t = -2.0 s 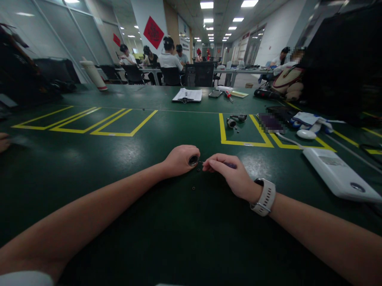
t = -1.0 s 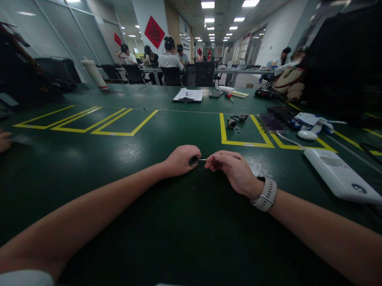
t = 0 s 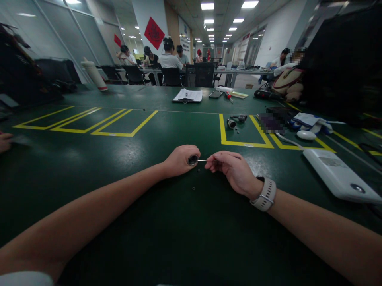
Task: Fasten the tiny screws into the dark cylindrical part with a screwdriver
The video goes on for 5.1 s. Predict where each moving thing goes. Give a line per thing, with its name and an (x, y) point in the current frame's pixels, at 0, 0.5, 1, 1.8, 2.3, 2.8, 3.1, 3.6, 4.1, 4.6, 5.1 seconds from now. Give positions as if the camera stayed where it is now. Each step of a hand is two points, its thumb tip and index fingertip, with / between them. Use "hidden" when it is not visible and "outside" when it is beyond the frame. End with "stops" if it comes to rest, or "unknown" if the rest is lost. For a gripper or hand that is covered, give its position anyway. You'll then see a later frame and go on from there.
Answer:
dark cylindrical part with silver rim: (192, 160) (192, 159) (188, 145) (193, 158) (208, 188) (211, 193) (211, 195) (214, 201) (214, 202) (211, 189) (208, 180)
purple-handled screwdriver: (222, 161) (221, 161) (212, 165) (243, 263) (263, 220) (279, 264) (265, 267) (254, 265) (250, 268) (273, 233) (276, 256)
tiny black screw: hidden hidden hidden hidden (217, 243) (225, 232) (220, 209) hidden hidden hidden hidden
left hand: (197, 161)/(197, 163) (197, 162)/(196, 162) (191, 150)/(190, 145) (204, 163)/(202, 154) (213, 192)/(212, 176) (213, 200)/(214, 180) (215, 204)/(216, 183) (221, 208)/(222, 192) (220, 204)/(225, 194) (218, 197)/(212, 176) (213, 186)/(211, 170)
right hand: (215, 155)/(208, 161) (219, 156)/(216, 165) (203, 168)/(199, 162) (239, 271)/(213, 263) (241, 208)/(252, 246) (241, 235)/(255, 272) (242, 253)/(244, 269) (230, 239)/(230, 253) (228, 241)/(228, 258) (247, 224)/(238, 244) (240, 237)/(240, 264)

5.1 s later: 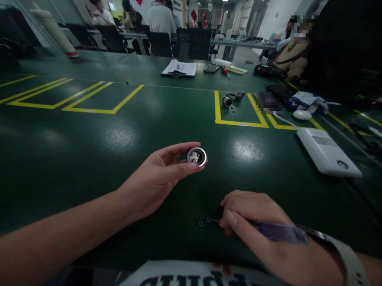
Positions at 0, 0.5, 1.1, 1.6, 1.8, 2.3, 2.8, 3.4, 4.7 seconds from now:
dark cylindrical part with silver rim: (196, 157) (204, 169) (199, 158) (196, 157) (193, 157) (198, 168) (195, 170) (195, 170) (190, 146)
purple-handled screwdriver: (263, 229) (257, 240) (238, 198) (226, 233) (225, 228) (229, 224) (227, 228) (226, 228) (250, 242)
tiny black screw: (208, 218) (209, 183) (197, 183) (199, 182) (199, 174) hidden hidden hidden hidden
left hand: (202, 164)/(201, 147) (209, 176)/(208, 159) (202, 163)/(201, 148) (198, 162)/(197, 147) (196, 162)/(197, 147) (200, 175)/(206, 161) (200, 172)/(204, 162) (201, 171)/(204, 160) (191, 154)/(192, 138)
right hand: (228, 213)/(226, 237) (234, 219)/(217, 218) (218, 194)/(209, 197) (214, 210)/(208, 217) (212, 207)/(203, 206) (214, 202)/(203, 197) (212, 206)/(200, 203) (212, 205)/(199, 198) (228, 228)/(216, 251)

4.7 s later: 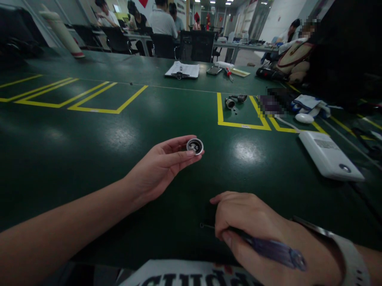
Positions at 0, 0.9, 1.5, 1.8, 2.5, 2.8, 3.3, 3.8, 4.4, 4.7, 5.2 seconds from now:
dark cylindrical part with silver rim: (195, 147) (200, 159) (206, 170) (204, 171) (206, 169) (203, 167) (203, 167) (206, 162) (205, 158) (203, 158) (205, 161)
purple-handled screwdriver: (254, 242) (243, 221) (238, 216) (236, 216) (238, 211) (249, 179) (249, 182) (246, 184) (243, 169) (247, 169) (246, 170)
tiny black screw: (202, 226) (207, 169) hidden hidden hidden hidden hidden hidden hidden hidden hidden
left hand: (196, 154)/(197, 139) (203, 162)/(204, 147) (208, 172)/(207, 160) (206, 171)/(205, 165) (209, 177)/(209, 163) (208, 172)/(206, 161) (207, 170)/(205, 159) (209, 170)/(206, 155) (208, 165)/(202, 152) stops
right hand: (232, 228)/(221, 250) (229, 204)/(214, 200) (221, 198)/(210, 195) (221, 198)/(209, 196) (224, 194)/(208, 192) (227, 172)/(217, 174) (224, 173)/(216, 174) (223, 174)/(214, 174) (227, 160)/(221, 160) stops

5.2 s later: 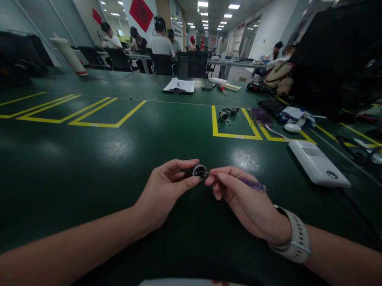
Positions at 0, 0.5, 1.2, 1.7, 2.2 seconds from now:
dark cylindrical part with silver rim: (199, 172) (200, 173) (197, 173) (195, 170) (191, 164)
purple-handled screwdriver: (237, 181) (237, 186) (236, 180) (233, 191) (237, 190)
left hand: (202, 179)/(198, 166) (202, 179)/(199, 166) (199, 182)/(199, 172) (192, 181)/(206, 181) (194, 172)/(195, 160)
right hand: (219, 174)/(213, 174) (218, 178)/(211, 179) (217, 177)/(211, 179) (214, 186)/(207, 190) (215, 187)/(210, 191)

